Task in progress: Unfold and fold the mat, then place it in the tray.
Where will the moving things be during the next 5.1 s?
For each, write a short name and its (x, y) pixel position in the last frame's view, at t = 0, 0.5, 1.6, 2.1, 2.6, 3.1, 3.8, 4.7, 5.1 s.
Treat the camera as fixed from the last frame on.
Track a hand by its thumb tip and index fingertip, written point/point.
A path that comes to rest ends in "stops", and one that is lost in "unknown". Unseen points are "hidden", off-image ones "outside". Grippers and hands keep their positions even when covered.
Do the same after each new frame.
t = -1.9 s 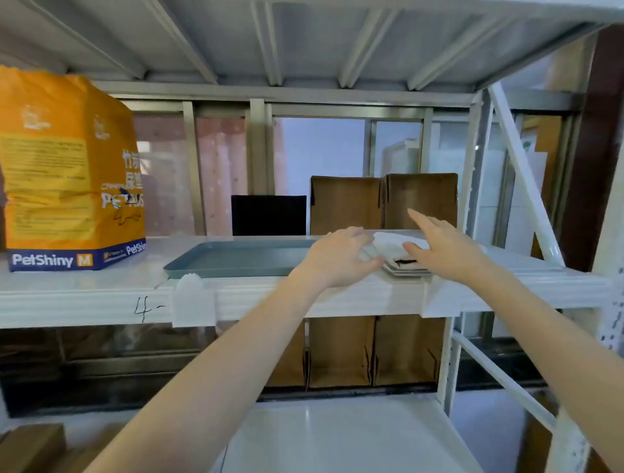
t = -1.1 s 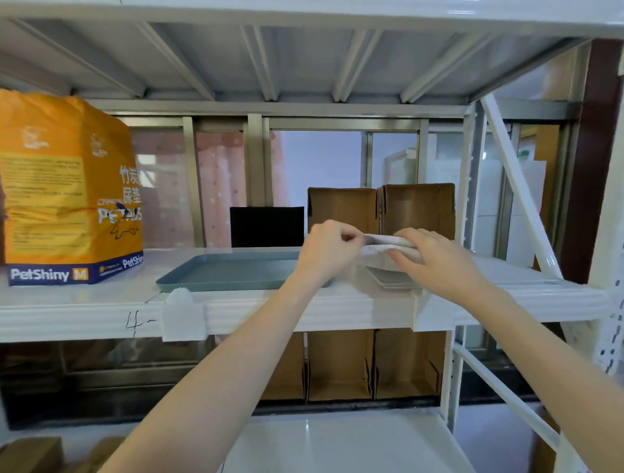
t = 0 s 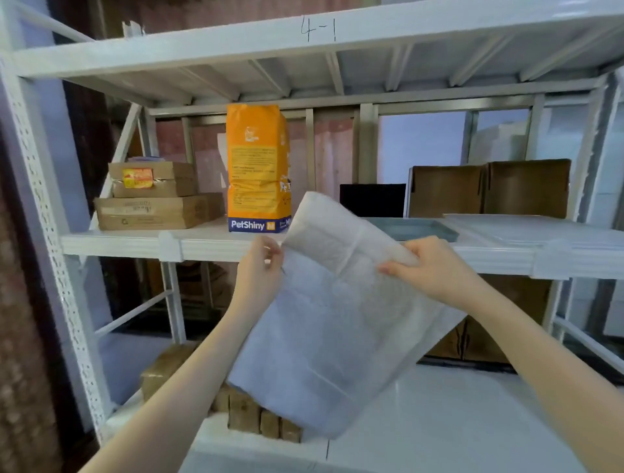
gray mat with white border: (336, 312) (356, 426) (356, 382) (378, 455) (390, 448) (330, 388) (328, 397) outside outside
left hand: (277, 252)/(279, 253) (355, 356)/(348, 328) (264, 306)/(278, 304) (371, 358)/(359, 305) (348, 308)/(344, 319) (327, 264)/(315, 282) (294, 259)/(290, 262) (381, 337)/(382, 328) (340, 305)/(339, 310)
right hand: (373, 263)/(395, 279) (320, 337)/(346, 347) (400, 285)/(400, 286) (374, 285)/(364, 283) (380, 295)/(392, 269) (348, 375)/(372, 327) (374, 364)/(375, 372) (376, 328)/(371, 348) (371, 382)/(380, 374)

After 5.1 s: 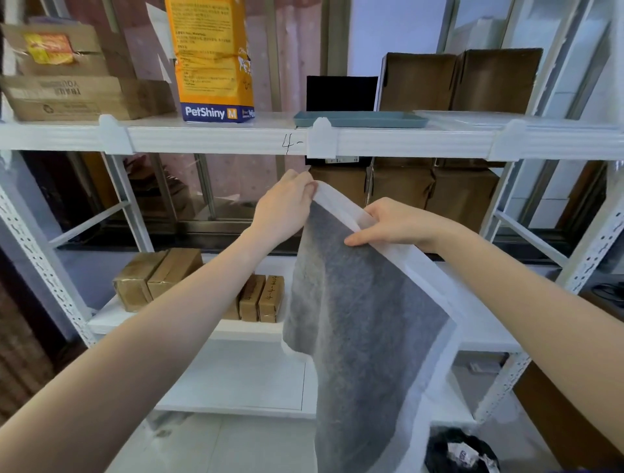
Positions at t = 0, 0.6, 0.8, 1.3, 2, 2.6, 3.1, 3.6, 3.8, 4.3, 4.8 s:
gray mat with white border: (371, 332) (321, 330) (325, 316) (322, 302) (324, 295) (331, 276) (328, 265) (336, 277) (338, 270) (312, 231) (371, 200)
left hand: (313, 182)/(311, 190) (349, 205)/(336, 201) (340, 221)/(324, 220) (350, 217)/(328, 215) (324, 234)/(306, 234) (322, 205)/(312, 211) (314, 187)/(334, 194) (336, 159)/(339, 179) (325, 183)/(313, 190) (297, 148)/(290, 157) (328, 178)/(324, 172)
right hand: (342, 242)/(350, 240) (343, 205)/(339, 198) (340, 192)/(353, 189) (345, 205)/(327, 178) (366, 213)/(360, 191) (333, 201)/(340, 205) (338, 207)/(336, 179) (329, 215)/(334, 206) (327, 207)/(338, 206) (356, 228)/(362, 224) (391, 177)/(388, 178)

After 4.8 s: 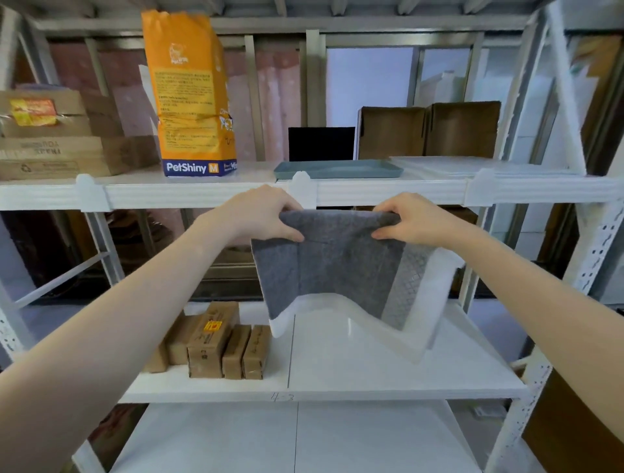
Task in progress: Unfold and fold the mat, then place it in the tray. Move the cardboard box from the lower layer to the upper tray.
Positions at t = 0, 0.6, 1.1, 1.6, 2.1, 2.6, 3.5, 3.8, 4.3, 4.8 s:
gray mat with white border: (346, 268) (365, 148) (362, 97) (345, 146) (337, 163) (338, 165) (332, 165) stops
left hand: (306, 236)/(303, 228) (324, 96)/(324, 89) (315, 48)/(325, 47) (300, 149)/(318, 145) (301, 164)/(306, 174) (334, 158)/(335, 165) (324, 149)/(316, 124) (305, 165)/(285, 134) (244, 208)/(224, 169) (193, 273)/(176, 240)
right hand: (369, 233)/(367, 234) (405, 114)/(397, 111) (403, 63)/(392, 64) (378, 149)/(358, 148) (363, 163)/(357, 173) (342, 168)/(338, 173) (349, 146)/(347, 123) (325, 156)/(321, 124) (261, 206)/(250, 167) (217, 273)/(205, 241)

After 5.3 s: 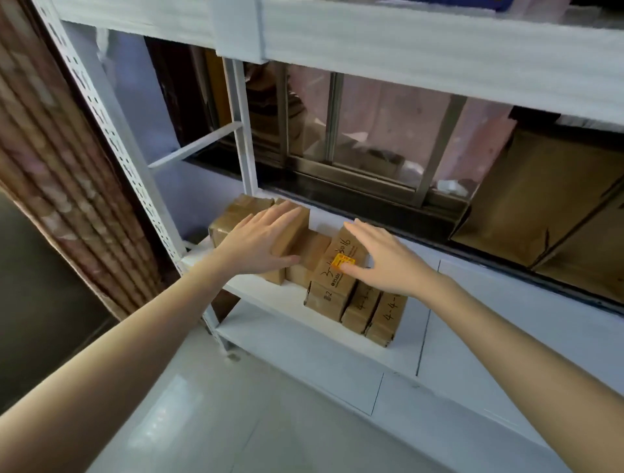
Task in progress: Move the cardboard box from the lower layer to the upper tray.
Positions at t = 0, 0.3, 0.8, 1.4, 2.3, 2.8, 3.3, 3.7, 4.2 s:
small plain cardboard box: (308, 256) (308, 256) (308, 256) (301, 256) (292, 272) (289, 278) (287, 274) (324, 243) (583, 280)
left hand: (304, 256)/(302, 204) (297, 267)/(303, 219) (303, 283)/(313, 250) (290, 304)/(302, 267) (285, 279)/(289, 253) (275, 292)/(291, 241) (280, 289)/(295, 238) (323, 270)/(334, 194) (570, 335)/(619, 166)
right hand: (337, 262)/(343, 216) (320, 264)/(329, 228) (315, 266)/(324, 237) (313, 275)/(321, 247) (302, 274)/(301, 255) (312, 278)/(312, 258) (312, 272)/(312, 247) (350, 233)/(352, 207) (594, 372)/outside

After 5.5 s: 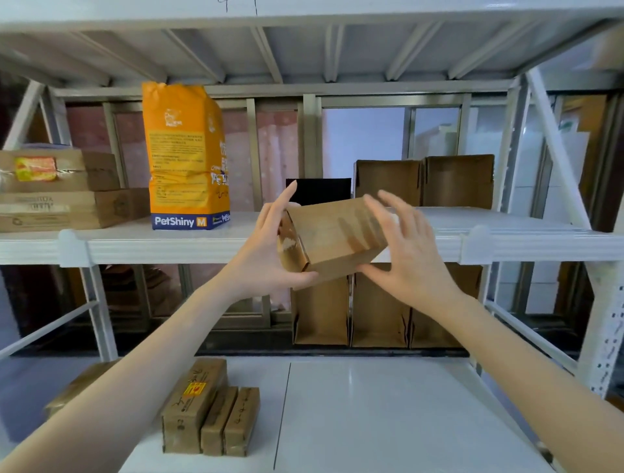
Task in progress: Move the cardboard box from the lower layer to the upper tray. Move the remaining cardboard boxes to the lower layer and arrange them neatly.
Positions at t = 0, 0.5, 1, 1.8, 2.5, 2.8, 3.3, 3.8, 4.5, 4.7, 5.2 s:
small plain cardboard box: (331, 239) (335, 235) (334, 232) (335, 168) (326, 207) stops
left hand: (324, 273)/(298, 184) (314, 267)/(290, 189) (309, 239)/(277, 181) (287, 144)/(294, 159) (304, 178)/(305, 184) (302, 177)/(299, 178) (296, 183)/(289, 167) (263, 227)/(256, 206) (201, 323)/(192, 303) (189, 355)/(174, 333) (181, 415)/(159, 387)
right hand: (353, 265)/(366, 194) (358, 256)/(377, 195) (364, 228)/(384, 182) (365, 166)/(365, 158) (348, 186)/(345, 186) (346, 193)/(350, 179) (342, 196)/(351, 171) (313, 237)/(319, 205) (244, 337)/(244, 307) (222, 364)/(226, 332) (191, 411)/(206, 386)

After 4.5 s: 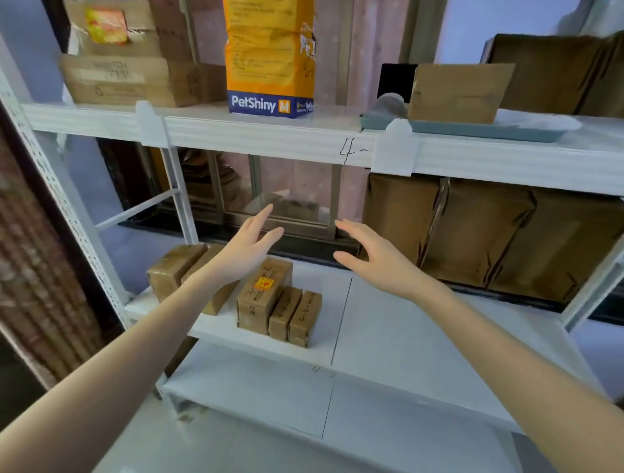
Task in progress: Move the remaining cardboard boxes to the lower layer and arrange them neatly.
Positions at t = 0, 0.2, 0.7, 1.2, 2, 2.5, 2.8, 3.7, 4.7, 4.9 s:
long cardboard box with yellow sticker and handwriting: (263, 294) (263, 294) (263, 294) (277, 299) (343, 259) (432, 261) (470, 302) (557, 359) (556, 349) (556, 349)
left hand: (283, 226)/(272, 202) (267, 255)/(251, 231) (254, 304)/(235, 276) (266, 302)/(253, 274) (330, 258)/(311, 227) (462, 275)/(421, 236) (489, 291)/(483, 281) (597, 370)/(562, 355) (418, 294)/(385, 278) (355, 301)/(319, 284)
right hand: (333, 250)/(333, 216) (302, 272)/(306, 240) (263, 303)/(277, 284) (254, 300)/(260, 286) (322, 262)/(330, 241) (456, 264)/(460, 247) (497, 284)/(504, 268) (598, 373)/(592, 356) (453, 304)/(447, 282) (387, 305)/(382, 280)

